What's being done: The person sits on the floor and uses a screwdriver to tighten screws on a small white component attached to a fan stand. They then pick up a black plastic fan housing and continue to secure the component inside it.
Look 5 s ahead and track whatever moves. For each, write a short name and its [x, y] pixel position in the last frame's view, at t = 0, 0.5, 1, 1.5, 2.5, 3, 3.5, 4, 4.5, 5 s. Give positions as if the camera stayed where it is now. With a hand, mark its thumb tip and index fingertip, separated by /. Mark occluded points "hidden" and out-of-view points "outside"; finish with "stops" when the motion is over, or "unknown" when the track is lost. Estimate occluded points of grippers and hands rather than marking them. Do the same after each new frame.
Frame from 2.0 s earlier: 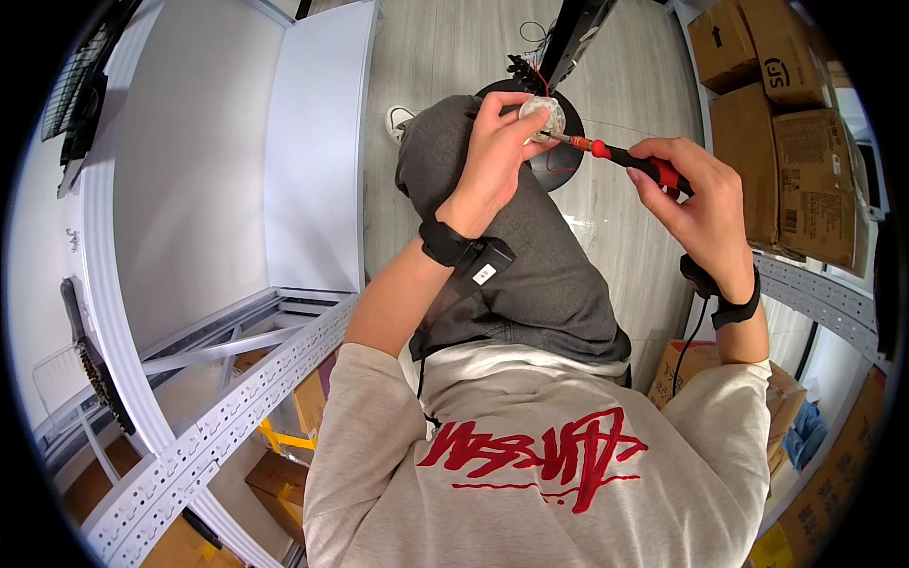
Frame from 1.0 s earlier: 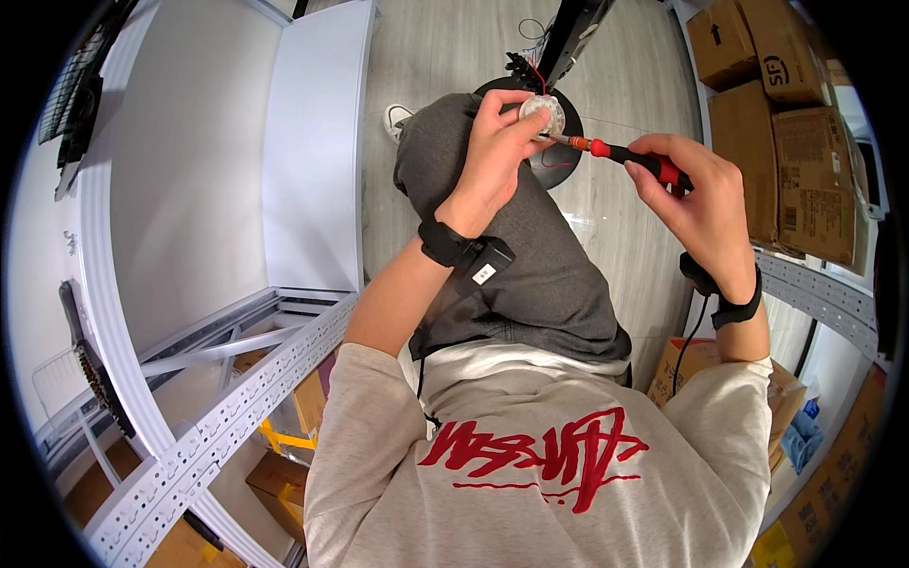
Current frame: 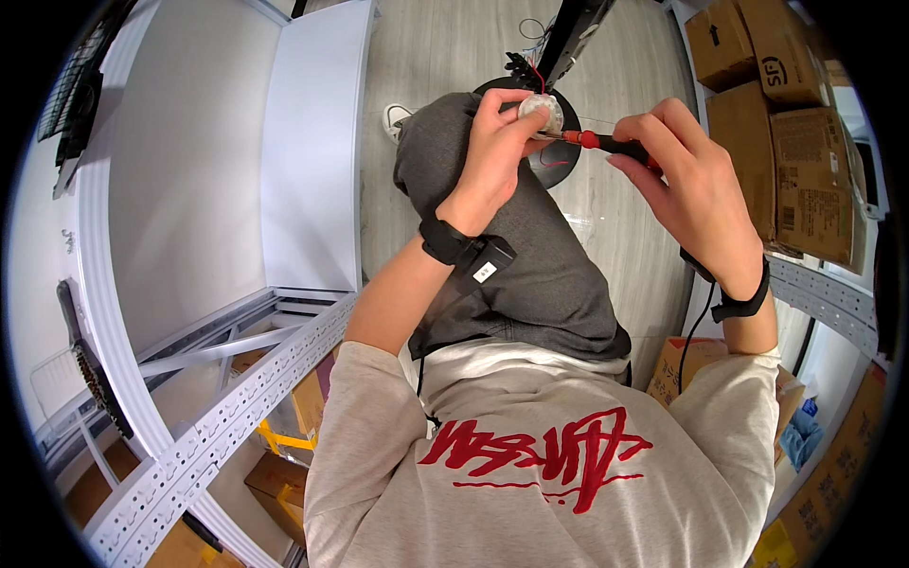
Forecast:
left hand: [543, 108]/[534, 97] [542, 107]/[532, 96] [542, 107]/[532, 96] [539, 107]/[528, 92] [561, 141]/[559, 102] [556, 139]/[560, 107] stops
right hand: [623, 159]/[631, 130] [622, 154]/[637, 134] [615, 163]/[627, 141] [611, 167]/[633, 156] [632, 151]/[628, 133] [627, 165]/[631, 143] [626, 164]/[629, 139] [618, 159]/[625, 140] [617, 162]/[628, 151] [618, 155]/[624, 140]

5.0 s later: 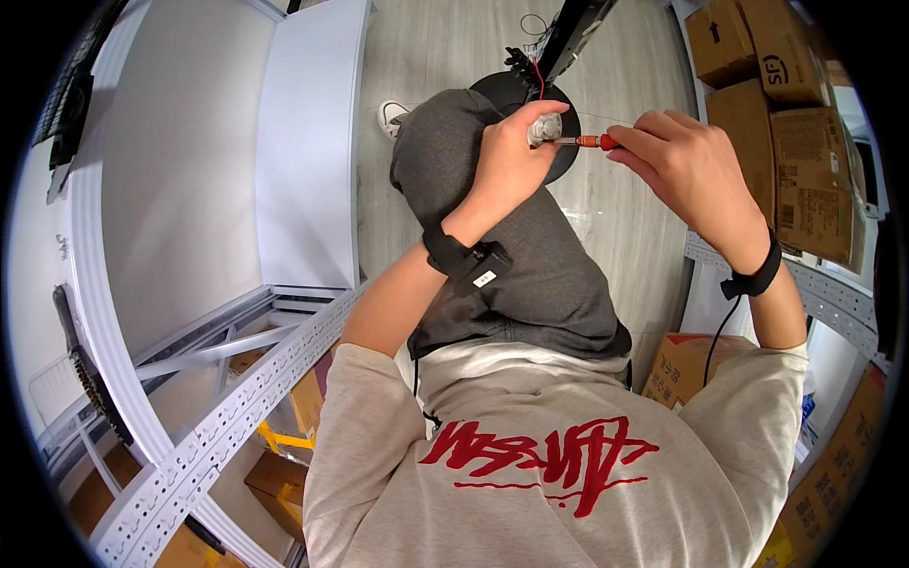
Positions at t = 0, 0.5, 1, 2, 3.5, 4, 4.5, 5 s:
red and black screwdriver: [609, 142] [605, 148] [599, 149] [598, 153] [594, 95] [589, 81] [551, 36] [438, 3]
small white round component with red wires: [544, 129] [545, 129] [542, 129] [544, 130] [544, 127] [542, 116] [495, 86] [474, 53]
left hand: [558, 141]/[563, 110] [557, 142]/[563, 109] [556, 143]/[562, 111] [554, 143]/[565, 110] [528, 104]/[554, 98] [529, 95]/[551, 87] [490, 65]/[498, 47] [476, 18]/[487, 29]
right hand: [622, 155]/[628, 140] [629, 163]/[630, 151] [626, 162]/[619, 146] [608, 165]/[624, 164] [579, 112]/[575, 118] [574, 101]/[572, 106] [544, 69]/[540, 37] [461, 37]/outside

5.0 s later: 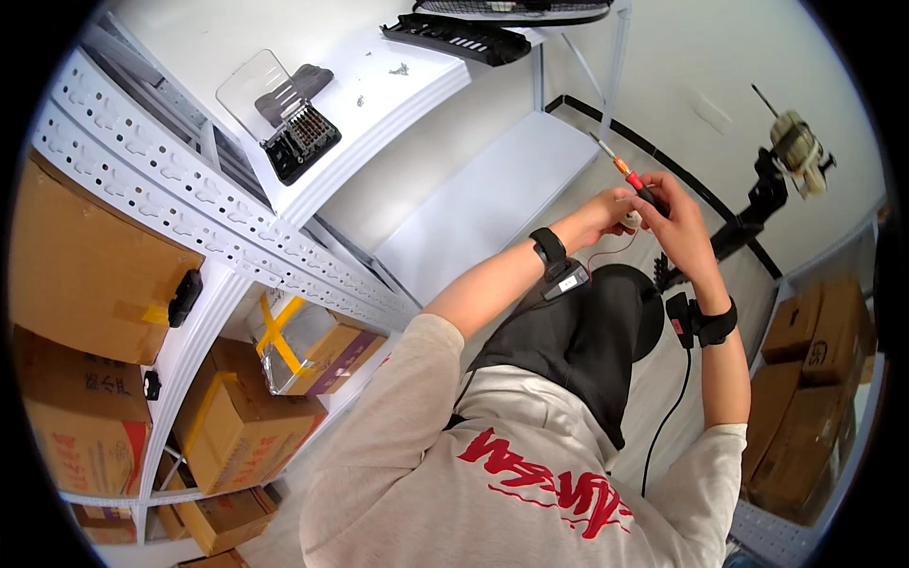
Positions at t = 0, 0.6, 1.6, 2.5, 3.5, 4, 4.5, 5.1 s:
red and black screwdriver: [638, 186] [558, 78] [570, 65] [603, 82] [630, 139] [675, 276] [660, 286] [636, 290]
small white round component with red wires: [631, 219] hidden [617, 259] [622, 264] [630, 276] [645, 307] [632, 291] [609, 294]
black slotted plastic fan housing panel: [460, 40] [460, 40] [488, 45] [516, 52] [480, 53] [463, 55] stops
left hand: [641, 204]/[642, 212] [622, 206]/[627, 210] [627, 247]/[631, 250] [630, 255]/[629, 260] [630, 264]/[636, 264] [647, 296]/[651, 297] [634, 280]/[637, 278] [609, 286]/[612, 282]
right hand: [637, 201]/[640, 182] [541, 85]/[543, 70] [547, 66]/[557, 77] [584, 85]/[589, 99] [619, 141]/[614, 144] [668, 277]/[663, 276] [655, 284]/[652, 281] [631, 291]/[628, 286]

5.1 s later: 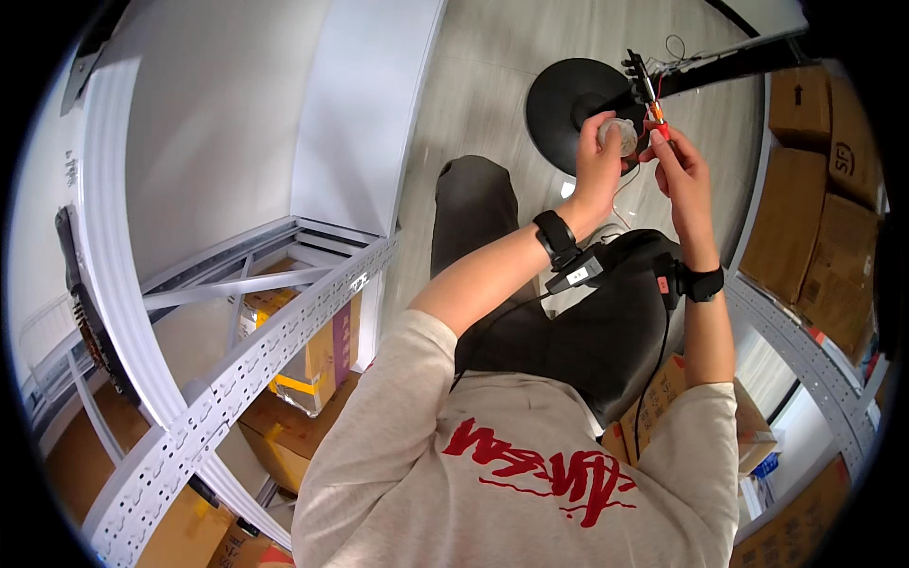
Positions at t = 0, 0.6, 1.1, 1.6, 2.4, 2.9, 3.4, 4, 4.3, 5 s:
red and black screwdriver: [662, 129] [640, 151] [621, 173] [597, 169] [590, 191] [602, 222] [574, 218] [600, 160] [587, 157] [559, 128]
small white round component with red wires: [618, 136] [608, 123] [583, 135] [575, 135] [579, 130] [573, 126] [563, 124] [578, 119] hidden hidden
left hand: [615, 127]/[615, 114] [608, 105]/[604, 97] [577, 122]/[575, 107] [582, 130]/[573, 108] [583, 125]/[576, 114] [573, 120]/[572, 109] [563, 117]/[562, 107] [570, 121]/[576, 114] unknown
right hand: [656, 135]/[646, 122] [633, 155]/[629, 143] [611, 180]/[608, 166] [590, 176]/[592, 161] [585, 201]/[586, 187] [593, 229]/[601, 212] [569, 227]/[574, 212] [596, 171]/[599, 156] [582, 167]/[586, 153] [548, 146]/[551, 133]

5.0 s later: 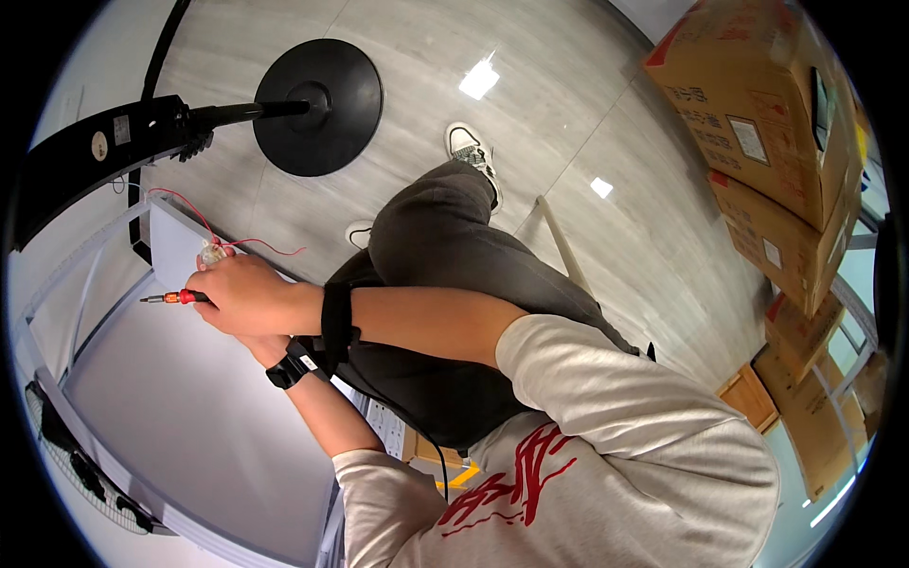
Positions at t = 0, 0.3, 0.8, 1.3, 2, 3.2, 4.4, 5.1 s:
red and black screwdriver: [190, 295] [199, 280] [217, 226] [230, 217] [238, 221] [247, 222] [243, 269] [238, 302]
small white round component with red wires: hidden hidden hidden [233, 196] [234, 215] [241, 220] [229, 270] [229, 307]
right hand: [204, 308]/[199, 296] [213, 290]/[209, 280] [231, 239]/[227, 230] [236, 226]/[231, 211] [247, 229]/[232, 217] [256, 230]/[237, 212] [370, 161]/[361, 169] [321, 195]/[319, 196]

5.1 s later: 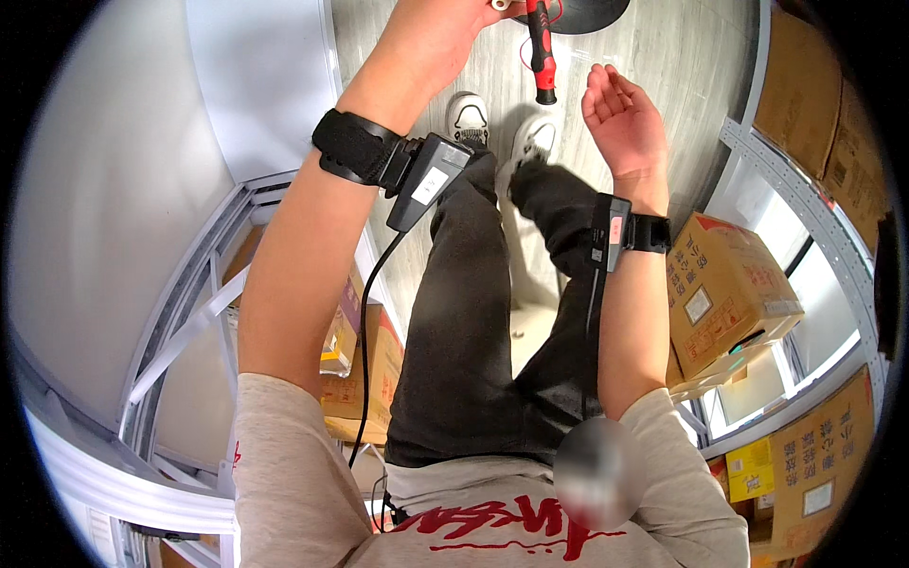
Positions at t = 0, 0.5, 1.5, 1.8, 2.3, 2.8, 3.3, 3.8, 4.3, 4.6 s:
red and black screwdriver: [538, 28] [584, 48] outside outside outside outside outside outside [631, 5] [666, 57]
small white round component with red wires: [503, 4] [560, 27] outside outside outside outside outside outside outside outside
right hand: [623, 79]/[607, 68] [627, 67]/[610, 59] [625, 7]/[605, 15] outside [650, 2]/[629, 7] outside outside outside [627, 14]/[616, 13] [668, 68]/[656, 61]

